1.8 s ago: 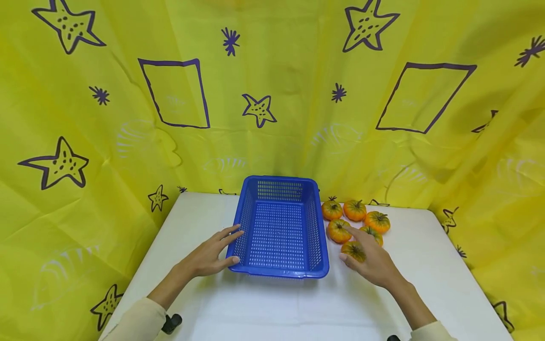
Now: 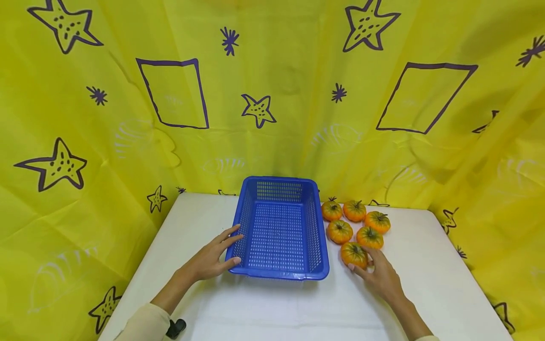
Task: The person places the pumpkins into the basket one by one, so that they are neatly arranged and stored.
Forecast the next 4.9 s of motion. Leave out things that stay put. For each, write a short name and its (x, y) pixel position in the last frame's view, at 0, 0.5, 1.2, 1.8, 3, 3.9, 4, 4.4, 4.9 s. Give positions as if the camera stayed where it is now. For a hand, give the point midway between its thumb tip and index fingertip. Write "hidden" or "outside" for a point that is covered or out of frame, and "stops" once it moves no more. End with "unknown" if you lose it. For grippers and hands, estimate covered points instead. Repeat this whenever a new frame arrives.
small orange pumpkin: (354, 256) (353, 255) (353, 256) (354, 254) (337, 232) (318, 216) (315, 214) (306, 208) (296, 203)
right hand: (361, 257) (361, 257) (361, 258) (362, 256) (344, 231) (325, 216) (322, 213) (313, 206) (302, 201)

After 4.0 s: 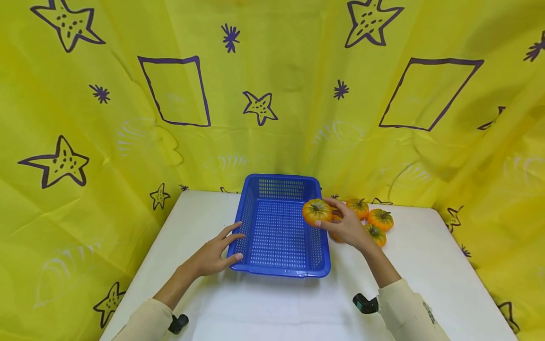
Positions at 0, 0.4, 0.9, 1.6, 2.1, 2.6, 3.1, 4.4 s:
small orange pumpkin: (317, 212) (308, 206) (297, 201) (291, 197) (285, 194) (278, 192) (277, 192) (271, 200)
right hand: (324, 211) (314, 204) (304, 199) (298, 193) (292, 191) (285, 188) (283, 190) (279, 198)

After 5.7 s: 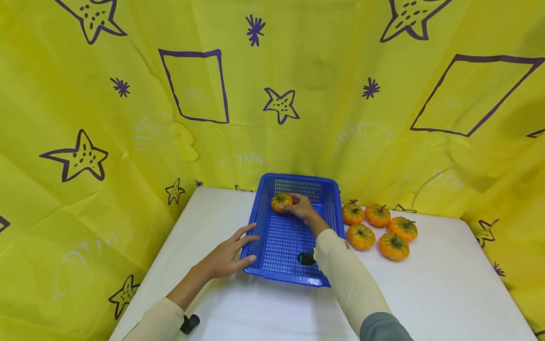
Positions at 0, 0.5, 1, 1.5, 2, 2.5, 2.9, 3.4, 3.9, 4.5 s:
right hand: (290, 201) (289, 203) (288, 203) (292, 196) (301, 184) (315, 182) (331, 197) (355, 212) (385, 227) (406, 241)

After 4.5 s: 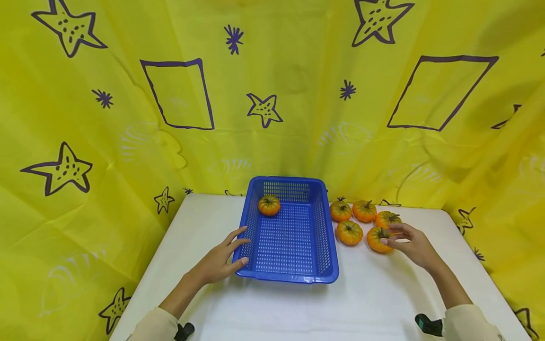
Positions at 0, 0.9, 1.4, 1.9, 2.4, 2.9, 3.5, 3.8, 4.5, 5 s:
small orange pumpkin: (381, 241) (381, 240) (380, 240) (381, 240) (381, 241) (383, 240) (380, 230) (376, 226) (364, 216) (353, 210)
right hand: (390, 234) (392, 243) (390, 243) (390, 243) (391, 244) (392, 241) (389, 230) (385, 225) (374, 215) (363, 209)

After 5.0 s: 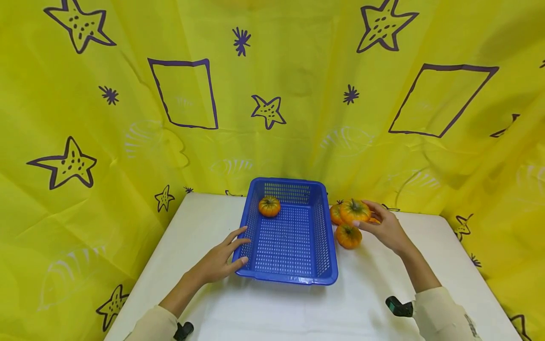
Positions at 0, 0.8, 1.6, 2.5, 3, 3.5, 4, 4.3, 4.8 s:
small orange pumpkin: (354, 212) (338, 204) (318, 204) (297, 205) (289, 206) (280, 209) (274, 214) (271, 216) (270, 219)
right hand: (363, 212) (346, 204) (324, 202) (303, 203) (294, 205) (285, 207) (281, 212) (277, 215) (276, 218)

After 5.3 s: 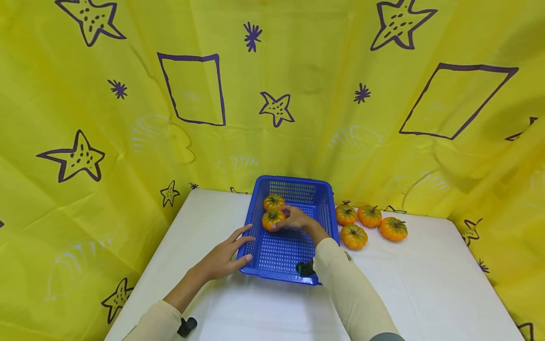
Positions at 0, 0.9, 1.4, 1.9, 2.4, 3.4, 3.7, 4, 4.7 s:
right hand: (279, 219) (280, 221) (281, 224) (281, 224) (280, 225) (283, 222) (284, 217) (289, 210) (305, 207)

